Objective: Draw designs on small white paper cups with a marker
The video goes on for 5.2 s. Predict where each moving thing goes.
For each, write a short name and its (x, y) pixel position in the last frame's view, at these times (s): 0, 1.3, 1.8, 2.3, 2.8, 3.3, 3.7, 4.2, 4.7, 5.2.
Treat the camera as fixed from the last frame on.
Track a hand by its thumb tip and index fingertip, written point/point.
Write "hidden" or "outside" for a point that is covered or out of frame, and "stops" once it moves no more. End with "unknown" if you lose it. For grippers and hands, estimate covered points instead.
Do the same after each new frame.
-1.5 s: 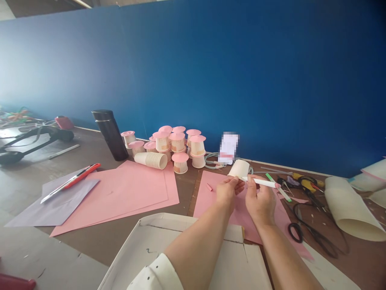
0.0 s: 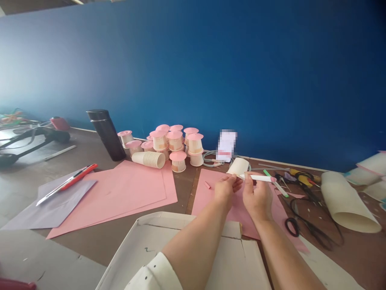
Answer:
white paper cup: (239, 168) (236, 164) (235, 165) (234, 165) (234, 164) (234, 161) (235, 162) (231, 165) stops

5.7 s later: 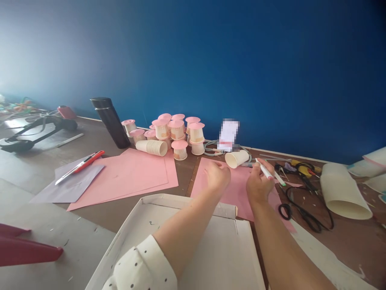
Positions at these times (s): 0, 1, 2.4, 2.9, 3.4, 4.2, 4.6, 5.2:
white marker with pink end: (264, 169) (263, 169) (263, 170) (258, 169) (263, 169) (247, 164) (245, 165) (255, 165)
decorated paper cup with pink top: hidden hidden (229, 176) (232, 173) (235, 161) (230, 154) (231, 155) (242, 153)
right hand: (258, 164)/(259, 159) (255, 161)/(254, 161) (255, 162)/(253, 161) (251, 162)/(249, 161) (258, 162)/(255, 160) (237, 162)/(243, 155) (234, 163)/(239, 155) (242, 162)/(252, 155)

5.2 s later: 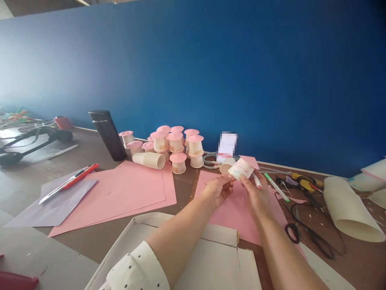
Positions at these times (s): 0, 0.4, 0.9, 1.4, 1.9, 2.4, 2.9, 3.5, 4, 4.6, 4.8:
white marker with pink end: (256, 180) (255, 180) (253, 181) (255, 182) (255, 183) (254, 184) (257, 185) (260, 187) (260, 187) (255, 184) (253, 184)
decorated paper cup with pink top: (243, 168) (230, 164) (231, 163) (233, 169) (233, 166) (228, 166) (229, 170) (236, 168) (238, 168) (217, 163) (214, 165)
left hand: (233, 175)/(233, 175) (227, 176)/(227, 173) (224, 174)/(224, 172) (226, 178)/(226, 177) (226, 176)/(228, 176) (224, 175)/(225, 176) (227, 181)/(227, 181) (224, 175)/(225, 176) (226, 173)/(226, 174) (212, 172)/(209, 170) (212, 174)/(208, 171)
right hand: (243, 177)/(252, 169) (242, 176)/(251, 169) (242, 177)/(248, 169) stops

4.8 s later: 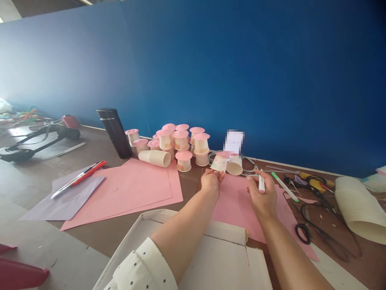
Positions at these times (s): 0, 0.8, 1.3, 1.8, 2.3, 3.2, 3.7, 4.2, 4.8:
white paper cup: (235, 166) (235, 166) (235, 165) (235, 166) (244, 167) (242, 162) (256, 170) (265, 175) (262, 175)
white marker with pink end: (261, 183) (256, 180) (251, 178) (252, 177) (269, 179) (260, 185) (281, 189) hidden hidden
left hand: (218, 172)/(214, 170) (222, 169)/(217, 166) (225, 174)/(219, 165) (228, 176)/(221, 173) (250, 186)/(249, 186) (239, 171)/(240, 172) (250, 179)/(250, 185) (258, 192)/(260, 190) (248, 179)/(251, 181)
right hand: (248, 177)/(254, 170) (248, 177)/(250, 168) (240, 177)/(245, 164) (240, 176)/(244, 165) (255, 173)/(263, 167) (249, 183)/(250, 170) (271, 175)/(269, 172) unknown

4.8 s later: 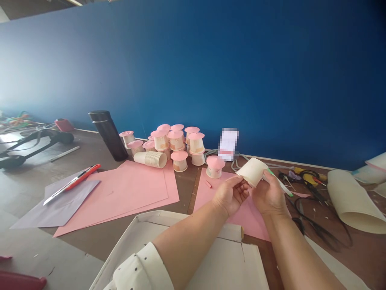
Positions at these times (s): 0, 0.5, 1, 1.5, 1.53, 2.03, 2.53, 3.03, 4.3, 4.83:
left hand: (243, 176)/(245, 178) (255, 182)/(254, 185) (251, 180)/(253, 180) (261, 188)/(261, 187) (263, 189)/(262, 188) (261, 188)/(261, 185) (264, 192)/(263, 186) (262, 191)/(262, 184) (261, 189)/(262, 190) (261, 190)/(262, 189)
right hand: (266, 170)/(257, 166) (267, 168)/(254, 167) (272, 168)/(254, 167) (273, 168)/(252, 167) (274, 168)/(252, 167) (271, 168)/(251, 168) (268, 168)/(250, 168) (265, 168)/(251, 166) (261, 171)/(254, 168) unknown

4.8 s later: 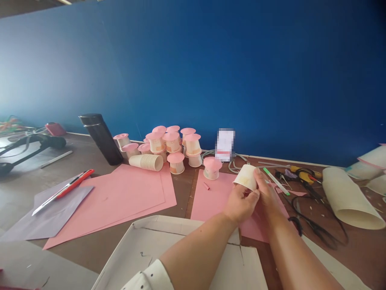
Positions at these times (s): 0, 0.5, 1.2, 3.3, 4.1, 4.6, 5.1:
white paper cup: (247, 177) (250, 179) (237, 182) (251, 179) (249, 178) (244, 178) (248, 178)
decorated paper cup with pink top: (212, 168) (212, 168) (212, 168) (228, 169) (227, 168) (215, 166) (216, 168)
left hand: (258, 191)/(259, 190) (253, 194)/(248, 195) (206, 181)/(203, 170) (235, 177)/(223, 168) (233, 176)/(220, 168) (220, 175)/(209, 166) (223, 178)/(221, 184)

